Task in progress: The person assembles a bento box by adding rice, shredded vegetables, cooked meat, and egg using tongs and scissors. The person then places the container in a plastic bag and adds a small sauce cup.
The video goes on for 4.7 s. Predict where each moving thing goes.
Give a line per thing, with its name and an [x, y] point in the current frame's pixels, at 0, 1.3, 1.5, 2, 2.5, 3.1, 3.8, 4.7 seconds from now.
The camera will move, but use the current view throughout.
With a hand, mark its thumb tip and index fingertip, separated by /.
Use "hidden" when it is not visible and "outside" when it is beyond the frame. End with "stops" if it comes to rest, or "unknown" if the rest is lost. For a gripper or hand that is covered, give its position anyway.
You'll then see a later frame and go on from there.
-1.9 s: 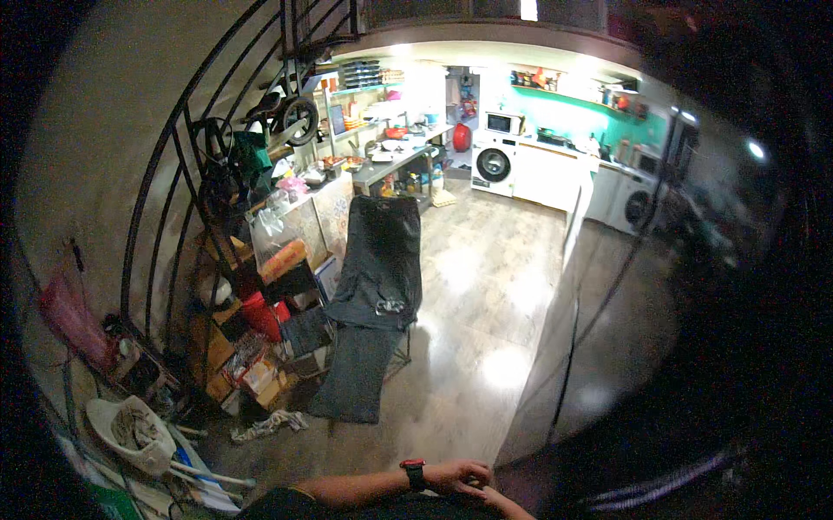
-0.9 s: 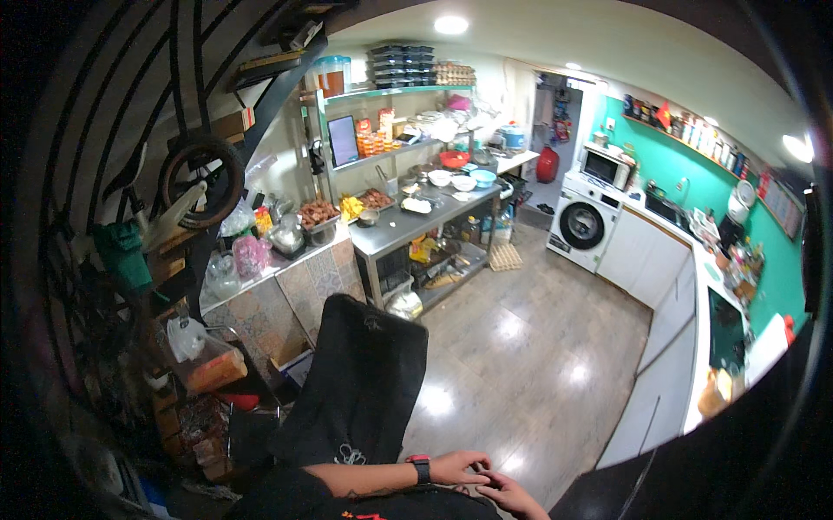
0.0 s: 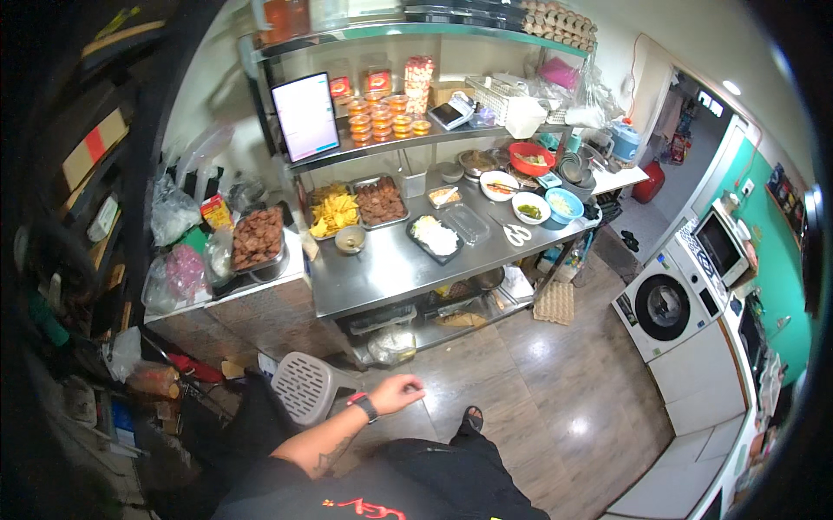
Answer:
white-handled kitchen scissors: [513, 233] [504, 225] [506, 235] [516, 252] [499, 258] [479, 246] [479, 241] [454, 240]
metal tongs: hidden hidden hidden hidden [400, 225] [358, 232] [400, 241] [404, 270]
piece of grilled meat: hidden hidden hidden hidden hidden hidden [414, 218] [411, 247]
left hand: [423, 396]/[421, 389] [413, 264]/[410, 268] [414, 262]/[412, 266] [402, 170]/[399, 164] [404, 241]/[404, 242] [349, 237]/[346, 234] [388, 256]/[392, 260] [401, 289]/[405, 290]
right hand: [507, 500]/[513, 499] [513, 249]/[519, 245] [513, 263]/[516, 258] [516, 282]/[518, 280] [503, 290]/[504, 284] [484, 277]/[485, 267] [478, 268]/[478, 267] [456, 266]/[459, 266]

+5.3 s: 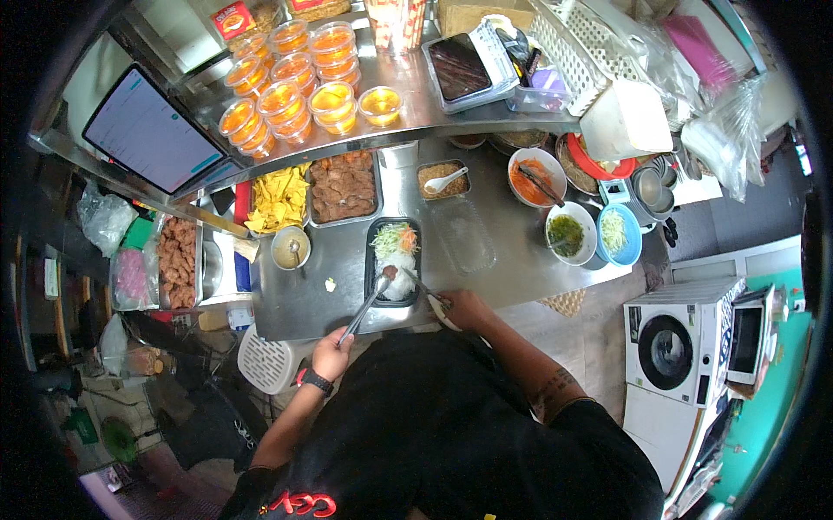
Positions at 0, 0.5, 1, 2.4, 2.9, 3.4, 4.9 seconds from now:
white-handled kitchen scissors: [429, 295] [421, 296] [413, 308] [438, 293] [419, 308] [420, 283] [422, 286]
metal tongs: [366, 305] [354, 301] [356, 300] [358, 295] [367, 290] [349, 292] [359, 286]
piece of grilled meat: [389, 272] [375, 265] [375, 265] [383, 271] [397, 267] [373, 260] [394, 264]
left hand: [349, 335]/[349, 329] [343, 331]/[344, 325] [346, 328]/[346, 324] [342, 321]/[340, 312] [345, 314]/[344, 304] [337, 318]/[337, 309] [341, 305]/[342, 296]
right hand: [430, 312]/[439, 296] [431, 312]/[436, 300] [421, 321]/[426, 312] [450, 310]/[458, 295] [438, 324]/[438, 305] [431, 303]/[435, 283] [412, 297]/[423, 298]

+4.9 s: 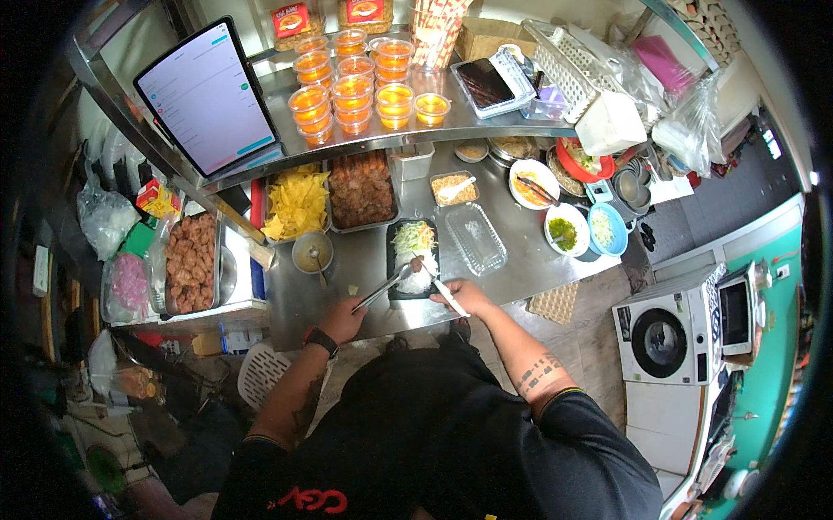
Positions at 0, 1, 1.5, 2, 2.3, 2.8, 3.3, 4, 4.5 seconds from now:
white-handled kitchen scissors: [440, 287] [443, 282] [438, 293] [447, 309] [449, 303] [448, 299] [447, 301] [432, 286] [431, 288]
metal tongs: [381, 289] [378, 292] [359, 263] [330, 216] [326, 218] [328, 217] [322, 224] [386, 291] [385, 292]
piece of grilled meat: hidden hidden hidden hidden hidden hidden [348, 205] [412, 260] [413, 262]
left hand: [364, 307]/[363, 301] [367, 311]/[361, 304] [348, 288]/[338, 284] [312, 230]/[311, 223] [306, 232]/[306, 226] [306, 229]/[307, 216] [308, 238]/[306, 235] [367, 315]/[373, 321] [364, 313]/[370, 319]
right hand: [432, 297]/[440, 299] [437, 302]/[443, 297] [435, 309]/[438, 304] [444, 325]/[445, 316] [445, 320]/[447, 312] [443, 317]/[444, 311] [443, 319]/[444, 313] [425, 297]/[430, 305] [427, 298]/[431, 305]

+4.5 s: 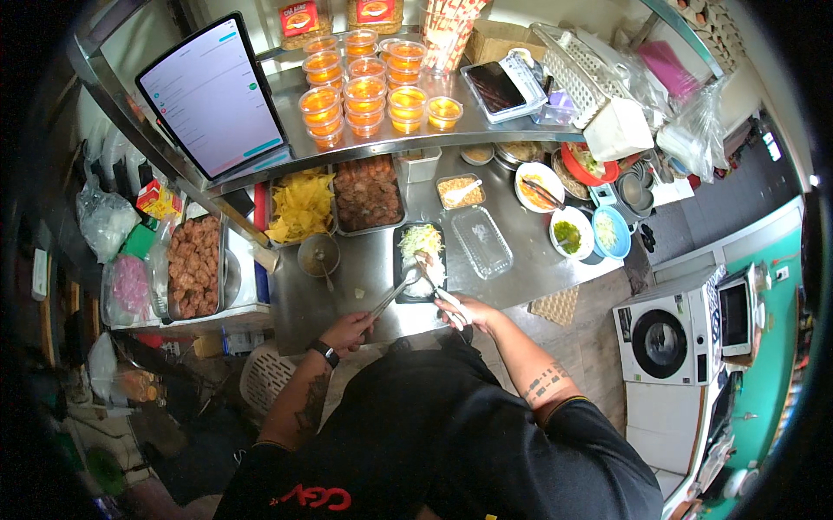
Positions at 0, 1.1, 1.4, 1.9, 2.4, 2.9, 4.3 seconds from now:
white-handled kitchen scissors: [439, 291] [443, 297] [445, 299] [453, 303] [455, 302] [453, 301] [450, 296]
metal tongs: [392, 295] [388, 298] [370, 257] [370, 227] [379, 270] [387, 286] [394, 294]
piece of grilled meat: hidden hidden hidden hidden [408, 243] [407, 259] [421, 269]
left hand: [371, 316]/[377, 322] [375, 324]/[370, 330] [362, 278]/[352, 274] [357, 241]/[349, 239] [363, 294]/[358, 287] [375, 309]/[375, 315] [371, 318]/[368, 306]
right hand: [434, 301]/[438, 308] [439, 315]/[444, 316] [441, 316]/[443, 315] [449, 321]/[453, 322] [449, 316]/[451, 318] [447, 314]/[450, 318] [442, 304]/[451, 312]

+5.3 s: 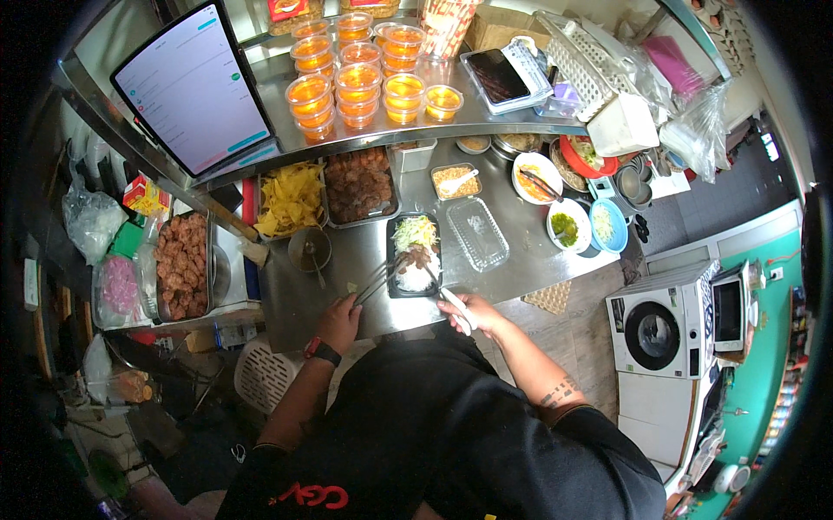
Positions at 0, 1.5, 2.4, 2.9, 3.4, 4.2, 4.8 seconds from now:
left hand: [358, 307]/[354, 296] [360, 310]/[355, 300] [367, 313]/[373, 318] [370, 314]/[375, 319] [374, 314]/[381, 318] [376, 319]/[375, 323] [374, 318]/[369, 315]
right hand: [436, 301]/[446, 312] [430, 306]/[444, 316] [432, 310]/[438, 312] [424, 299]/[434, 307] [424, 297]/[430, 311] [427, 302]/[440, 315] [434, 306]/[446, 296]

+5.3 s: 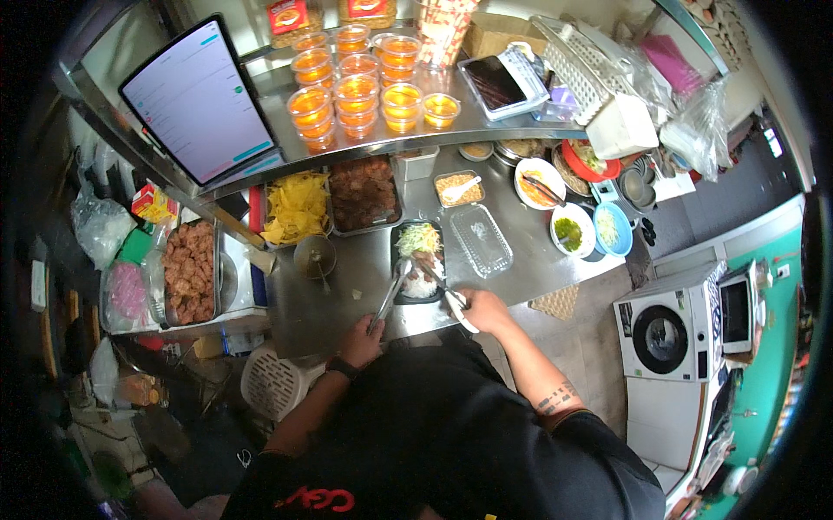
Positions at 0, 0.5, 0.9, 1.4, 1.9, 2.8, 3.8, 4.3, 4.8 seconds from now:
white-handled kitchen scissors: [450, 296] [456, 296] [459, 303] [460, 299] [462, 306] [470, 311] [468, 310] [447, 306] [451, 303]
metal tongs: [392, 290] [318, 250] [343, 233] [336, 235] [347, 255] [370, 242] [383, 262] [391, 311] [388, 302]
piece of grilled meat: hidden hidden hidden hidden hidden hidden [418, 236] [418, 283] [422, 278]
left hand: [381, 322]/[377, 322] [341, 269]/[335, 260] [321, 250]/[320, 246] [318, 248]/[315, 250] [333, 278]/[332, 283] [354, 256]/[352, 248] [355, 285]/[355, 288] [368, 333]/[372, 339] [362, 319]/[367, 328]
right hand: [450, 313]/[455, 299] [452, 313]/[462, 294] [454, 321]/[462, 305] [454, 314]/[462, 301] [453, 319]/[456, 310] [461, 324]/[464, 316] [456, 324]/[458, 315] [439, 318]/[438, 313] [444, 318]/[442, 305]

